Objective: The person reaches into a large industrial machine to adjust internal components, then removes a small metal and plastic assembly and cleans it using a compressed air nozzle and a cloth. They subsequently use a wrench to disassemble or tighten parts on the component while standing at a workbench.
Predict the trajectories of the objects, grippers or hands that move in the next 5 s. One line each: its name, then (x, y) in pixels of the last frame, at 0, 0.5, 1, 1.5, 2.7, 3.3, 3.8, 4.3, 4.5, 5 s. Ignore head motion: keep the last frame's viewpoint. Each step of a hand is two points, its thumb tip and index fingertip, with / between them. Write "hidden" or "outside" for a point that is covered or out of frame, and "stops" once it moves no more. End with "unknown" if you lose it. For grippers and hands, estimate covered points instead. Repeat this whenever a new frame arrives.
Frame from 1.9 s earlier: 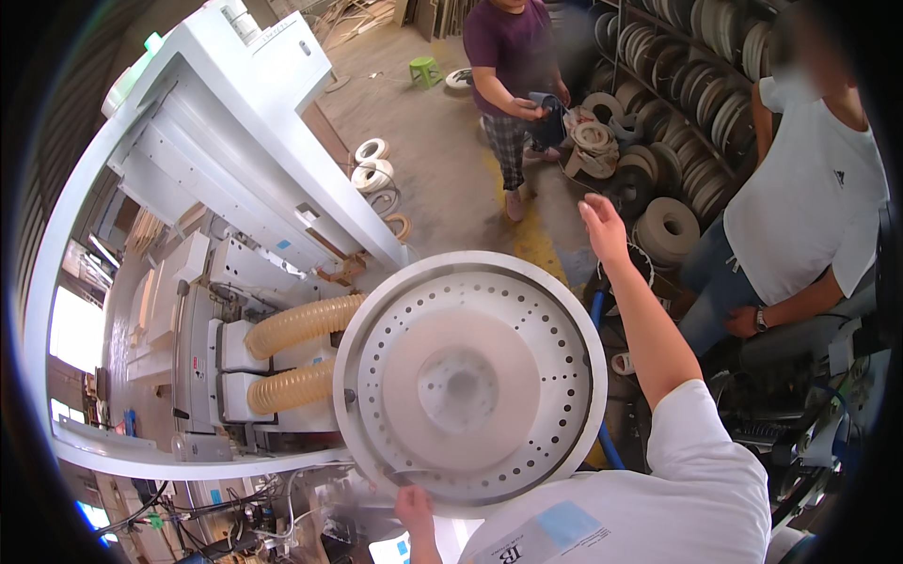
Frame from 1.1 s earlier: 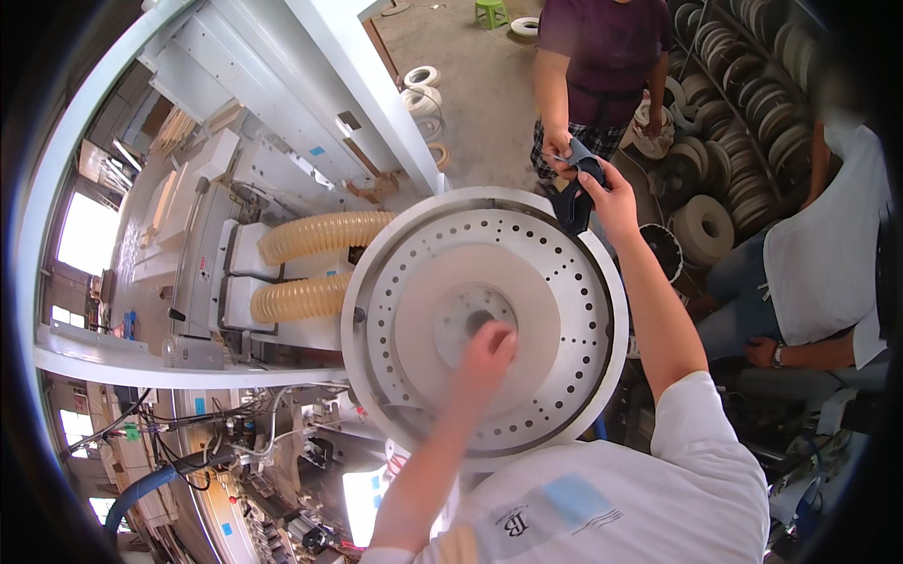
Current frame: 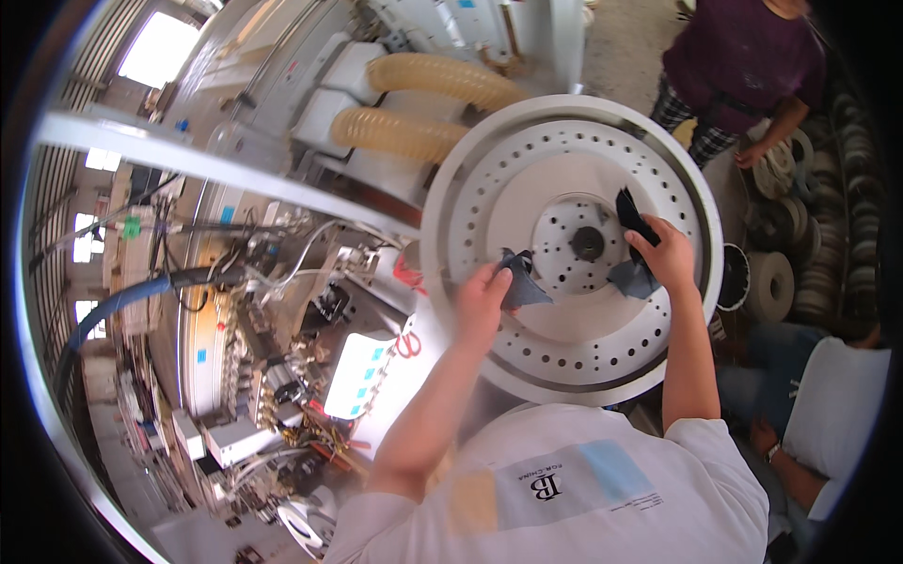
dark blue-gray cloth: (521, 282) (414, 376) (337, 363) (334, 349) (266, 235) (273, 236) (282, 236) (272, 243) stops
left hand: (506, 270)/(516, 269) (414, 353)/(420, 350) (315, 363)/(319, 361) (333, 362)/(327, 356) (371, 395)/(374, 390) (378, 406)/(382, 402) (385, 398)/(392, 395) (390, 410)/(390, 405) (391, 414)/(391, 403) (385, 408)/(386, 400)
right hand: (633, 234)/(646, 216) (429, 371)/(418, 347) (364, 360)/(368, 357) (343, 344)/(345, 345) (253, 235)/(262, 229) (265, 243)/(276, 229) (279, 239)/(278, 226) (273, 235)/(266, 230) (275, 240)/(267, 231) (280, 243)/(274, 233)

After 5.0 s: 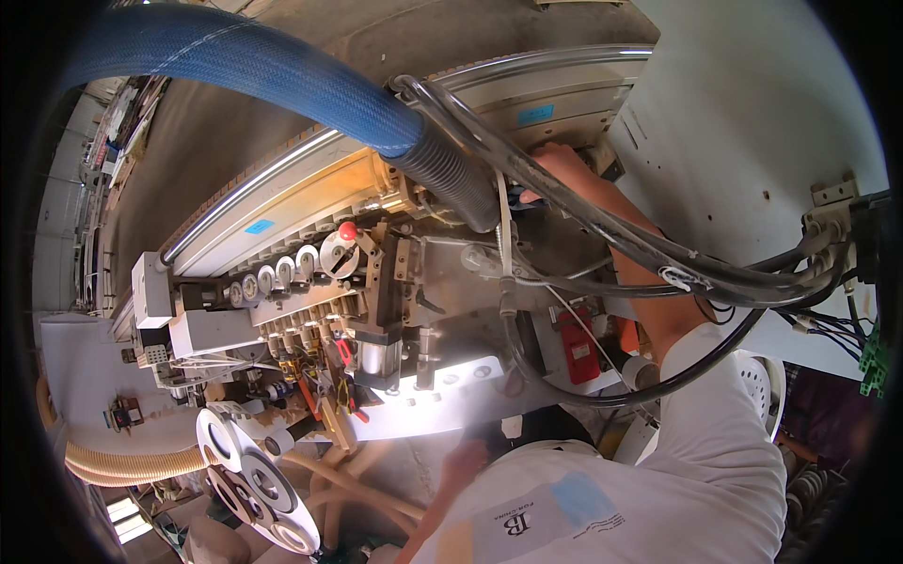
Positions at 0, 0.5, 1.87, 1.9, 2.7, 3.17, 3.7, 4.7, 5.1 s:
dark blue-gray cloth: (519, 193) (532, 175) (527, 182) (537, 179) hidden hidden hidden (524, 167) (528, 177)
right hand: (525, 197)/(523, 173) (529, 185)/(527, 169) (515, 163)/(521, 171) (518, 162)/(523, 170) (521, 189)/(517, 155) (518, 194)/(526, 181) (533, 189)/(539, 162) (517, 188)/(517, 156) (530, 161)/(533, 160)

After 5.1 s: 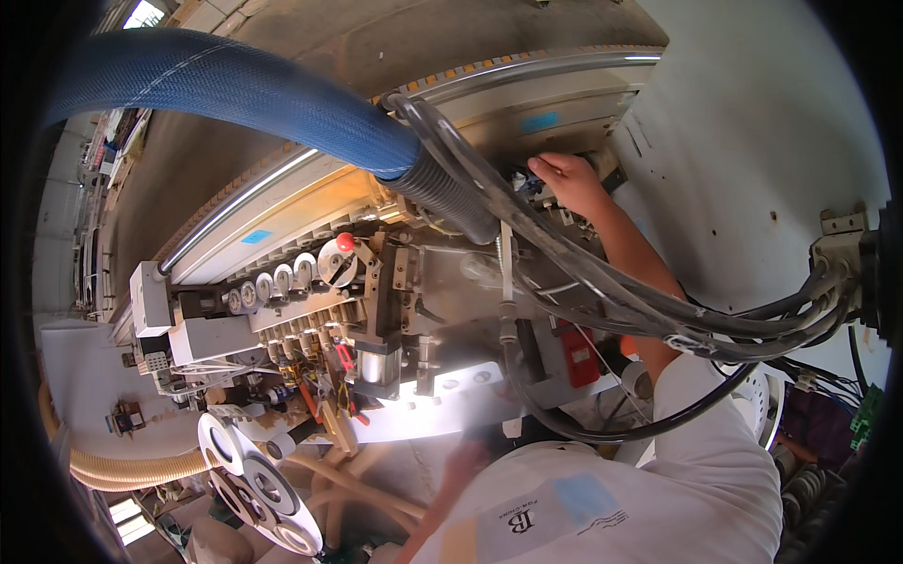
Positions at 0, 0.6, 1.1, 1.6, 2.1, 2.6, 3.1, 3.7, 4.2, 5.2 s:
right hand: (530, 167)/(532, 165) (515, 181)/(517, 171) (523, 203)/(525, 178) (519, 196)/(523, 175) (545, 210)/(540, 205) (519, 196)/(519, 174) (521, 196)/(518, 177) (515, 182)/(518, 189) stops

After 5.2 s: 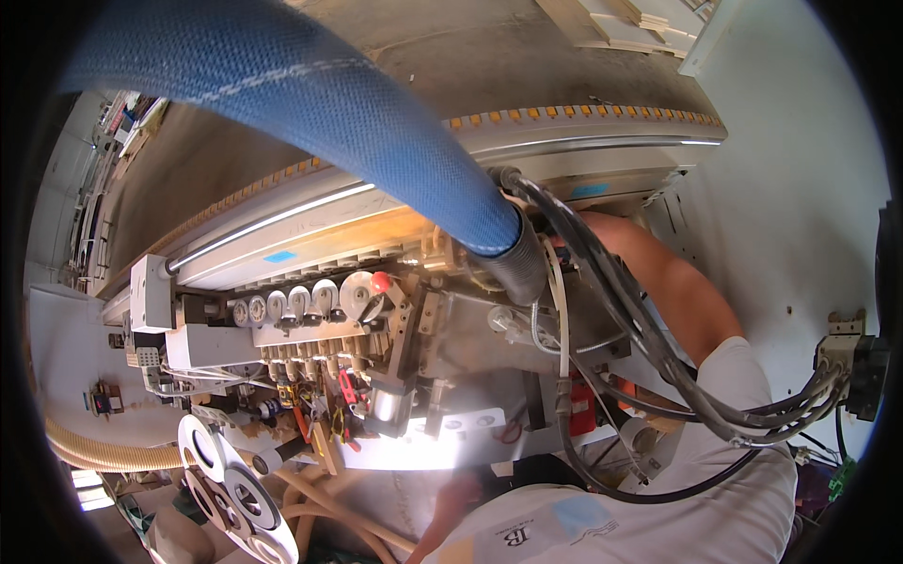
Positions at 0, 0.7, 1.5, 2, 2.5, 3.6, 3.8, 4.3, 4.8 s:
left hand: (474, 484)/(478, 488) (464, 487)/(471, 491) (468, 491)/(469, 491) (467, 487)/(467, 485) (463, 492)/(465, 487) (452, 503)/(456, 495) (447, 497)/(452, 491) stops
right hand: (550, 241)/(548, 248) (554, 247)/(559, 250) (560, 245)/(564, 245) (576, 246)/(571, 238) (556, 227)/(565, 233) (546, 251)/(558, 236) (551, 255)/(553, 236) (545, 256)/(545, 238) (553, 252)/(555, 241)

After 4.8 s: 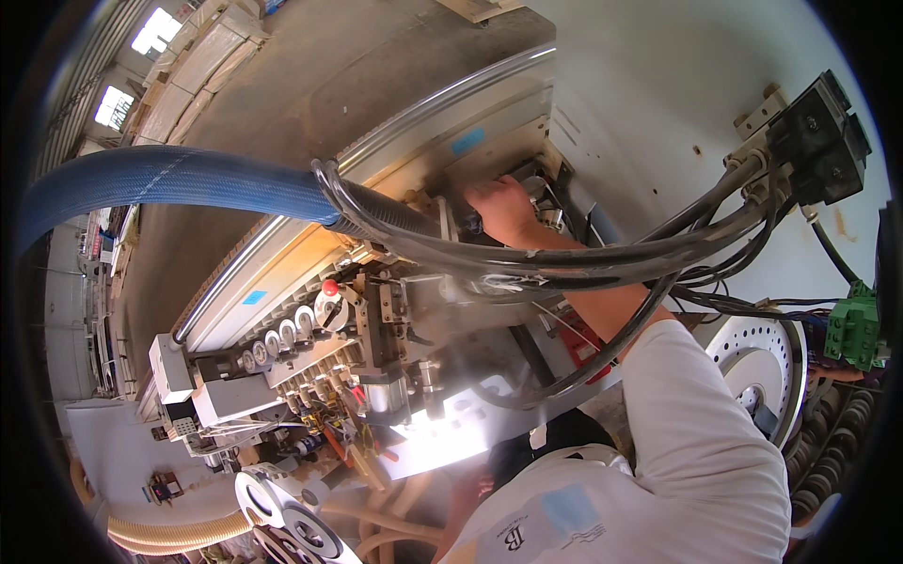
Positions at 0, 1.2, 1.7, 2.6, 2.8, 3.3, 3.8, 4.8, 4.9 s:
dark blue-gray cloth: (468, 213) (476, 208) (479, 222) (457, 200) (457, 195) (480, 207) hidden hidden hidden
left hand: (478, 477)/(484, 471) (493, 464)/(493, 456) (492, 474)/(490, 465) (479, 468)/(484, 467) (485, 477)/(489, 474) (480, 464)/(487, 463) stops

